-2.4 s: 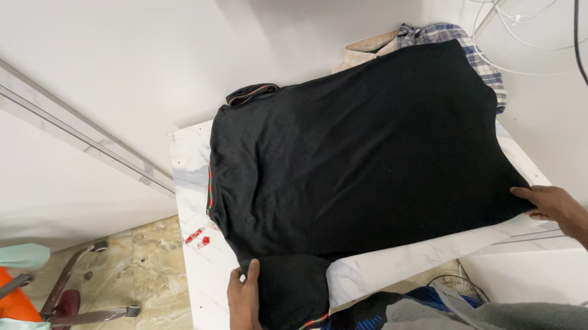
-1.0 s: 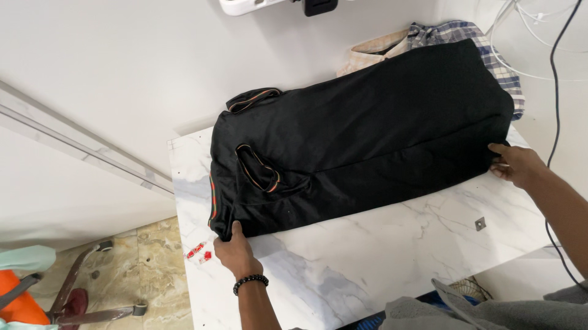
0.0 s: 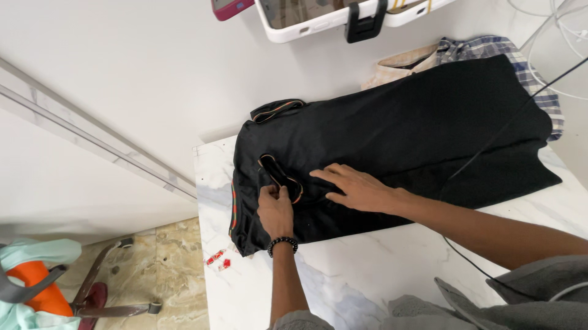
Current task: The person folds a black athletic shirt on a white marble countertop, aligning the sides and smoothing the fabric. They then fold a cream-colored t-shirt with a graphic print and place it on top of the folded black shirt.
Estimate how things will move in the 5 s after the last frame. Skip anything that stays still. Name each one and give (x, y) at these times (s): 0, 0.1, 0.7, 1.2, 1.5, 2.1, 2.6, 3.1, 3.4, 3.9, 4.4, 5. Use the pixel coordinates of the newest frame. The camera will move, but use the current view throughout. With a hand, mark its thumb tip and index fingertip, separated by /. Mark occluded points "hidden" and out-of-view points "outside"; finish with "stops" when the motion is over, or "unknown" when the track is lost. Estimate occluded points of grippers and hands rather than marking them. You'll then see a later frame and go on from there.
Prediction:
left hand: (283, 186)/(277, 189) (289, 181)/(285, 184) (283, 161)/(282, 158) (268, 140)/(271, 142) (265, 142)/(266, 143) (283, 162)/(275, 150) (266, 191)/(261, 194) (259, 188)/(258, 195) (261, 188)/(261, 194) (255, 193)/(255, 199) (354, 160)/(355, 153) (358, 183)/(353, 176)
right hand: (328, 199)/(314, 174) (315, 205)/(301, 179) (324, 166)/(332, 167) (326, 177)/(332, 171) (326, 149)/(329, 147) (341, 156)/(337, 143) (351, 187)/(352, 179) (344, 175)/(347, 171) (327, 182)/(333, 176) (330, 175)/(341, 175) (473, 137)/(470, 134) (504, 160)/(503, 153)

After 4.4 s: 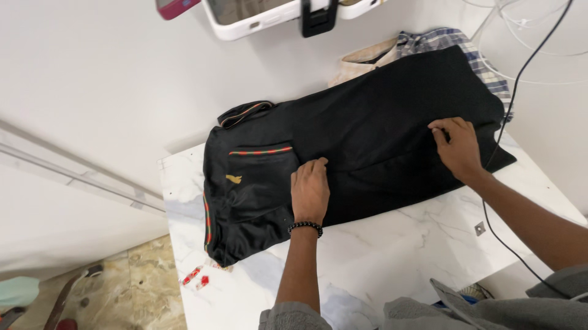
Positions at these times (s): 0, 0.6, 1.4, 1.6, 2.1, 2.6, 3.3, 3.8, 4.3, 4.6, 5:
left hand: (323, 168)/(324, 160) (332, 189)/(327, 182) (316, 179)/(315, 173) (317, 170)/(313, 167) (364, 184)/(368, 165) (389, 189)/(375, 164) (386, 209)/(370, 182) (333, 214)/(312, 191) (247, 240)/(223, 231) (244, 235)/(233, 236) (231, 230)/(231, 233)
right hand: (434, 131)/(431, 128) (466, 147)/(464, 141) (496, 110)/(492, 115) (498, 108)/(496, 109) (446, 151)/(442, 140) (417, 184)/(417, 155) (437, 174)/(447, 150) (347, 214)/(338, 182) (333, 220)/(323, 190) stops

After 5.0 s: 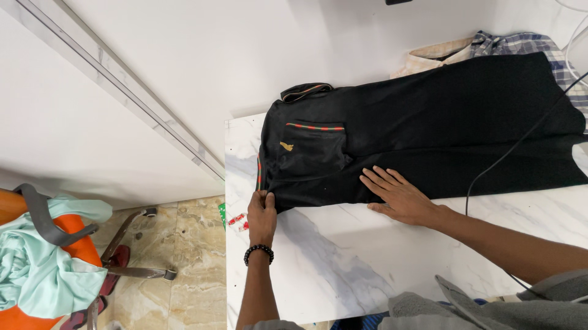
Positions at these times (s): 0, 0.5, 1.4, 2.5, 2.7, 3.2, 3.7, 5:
black athletic shirt with striped trim: (415, 138) (414, 137) (413, 152) (404, 152) (410, 150) (410, 148) (414, 138) (413, 164)
left hand: (271, 193)/(270, 197) (266, 200)/(265, 206) (375, 196)/(369, 190) (407, 207)/(398, 178) (407, 206)/(399, 177) (405, 206)/(397, 181) (282, 199)/(260, 214) (438, 205)/(444, 198)

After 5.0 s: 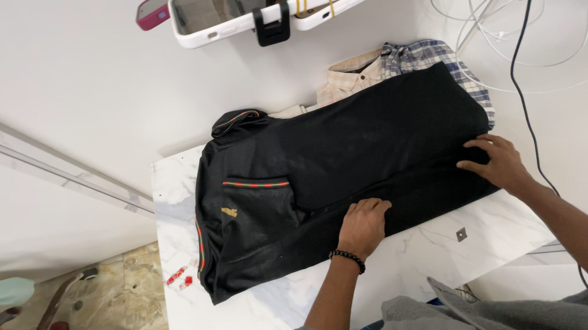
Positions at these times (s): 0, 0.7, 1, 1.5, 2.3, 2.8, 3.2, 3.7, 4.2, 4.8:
black athletic shirt with striped trim: (349, 179) (351, 179) (349, 179) (350, 177) (350, 177) (350, 177) (350, 177) (350, 177) (356, 176) (351, 166)
left hand: (381, 212)/(386, 203) (396, 217)/(394, 194) (396, 217)/(391, 191) (392, 217)/(383, 190) (324, 210)/(310, 189) (272, 217)/(253, 202) (260, 183)/(252, 174) (240, 157)/(236, 154) (264, 209)/(264, 199) (258, 225)/(262, 218)
right hand: (463, 165)/(469, 148) (489, 142)/(507, 139) (448, 159)/(467, 141) (467, 157)/(488, 148) (419, 162)/(445, 144) (441, 154)/(468, 141) (445, 119)/(460, 103) (381, 101)/(378, 96) (289, 203)/(287, 190) (302, 203)/(300, 200)

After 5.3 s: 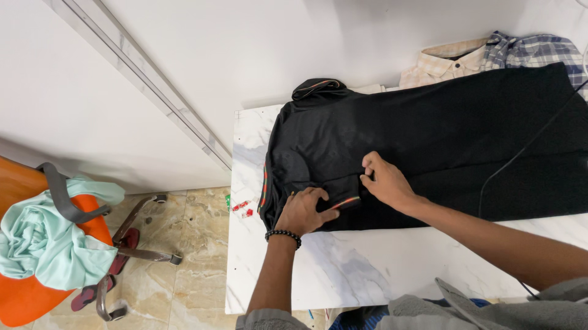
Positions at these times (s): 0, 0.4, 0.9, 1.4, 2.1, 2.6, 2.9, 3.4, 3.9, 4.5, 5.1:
black athletic shirt with striped trim: (423, 152) (425, 155) (422, 161) (424, 158) (424, 158) (424, 158) (423, 157) (413, 166) (416, 173) (416, 191) (423, 194)
left hand: (329, 210)/(321, 199) (294, 193)/(280, 190) (283, 192)/(274, 183) (335, 201)/(324, 182) (338, 196)/(326, 180) (332, 128)/(333, 124) (374, 108)/(373, 78) (367, 121)/(371, 111) (331, 159)/(330, 146) (312, 197)/(303, 186) (387, 175)/(386, 156)
right hand: (360, 179)/(363, 171) (352, 189)/(356, 180) (352, 200)/(352, 195) (343, 225)/(340, 192) (366, 217)/(370, 182) (487, 107)/(486, 95) (508, 98)/(500, 69) (504, 108)/(500, 85) (555, 140)/(558, 117) outside (508, 168)/(530, 166)

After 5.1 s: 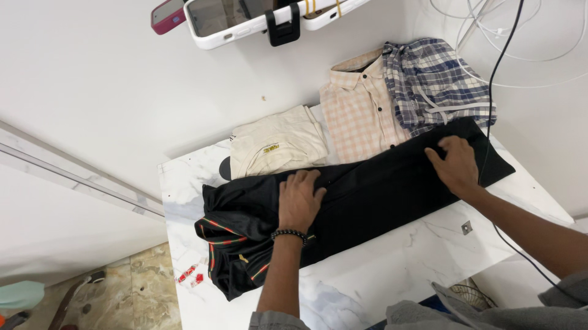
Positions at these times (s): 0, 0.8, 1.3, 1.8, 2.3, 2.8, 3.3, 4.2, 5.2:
black athletic shirt with striped trim: (356, 204) (346, 207) (342, 206) (349, 203) (351, 201) (349, 190) (346, 190) (345, 176) (334, 126)
left hand: (323, 191)/(316, 174) (370, 197)/(368, 176) (413, 237)/(405, 205) (329, 163)/(322, 150) (333, 166)/(328, 166) (318, 151)/(315, 152) (237, 198)/(209, 204) (228, 184)/(225, 181) (255, 173)/(261, 180)
right hand: (423, 152)/(439, 144) (465, 127)/(464, 135) (470, 144)/(480, 154) (469, 123)/(477, 131) (486, 113)/(481, 122) (482, 95)/(478, 97) (448, 126)/(470, 127) (453, 67)/(458, 72) (468, 77)/(495, 80)

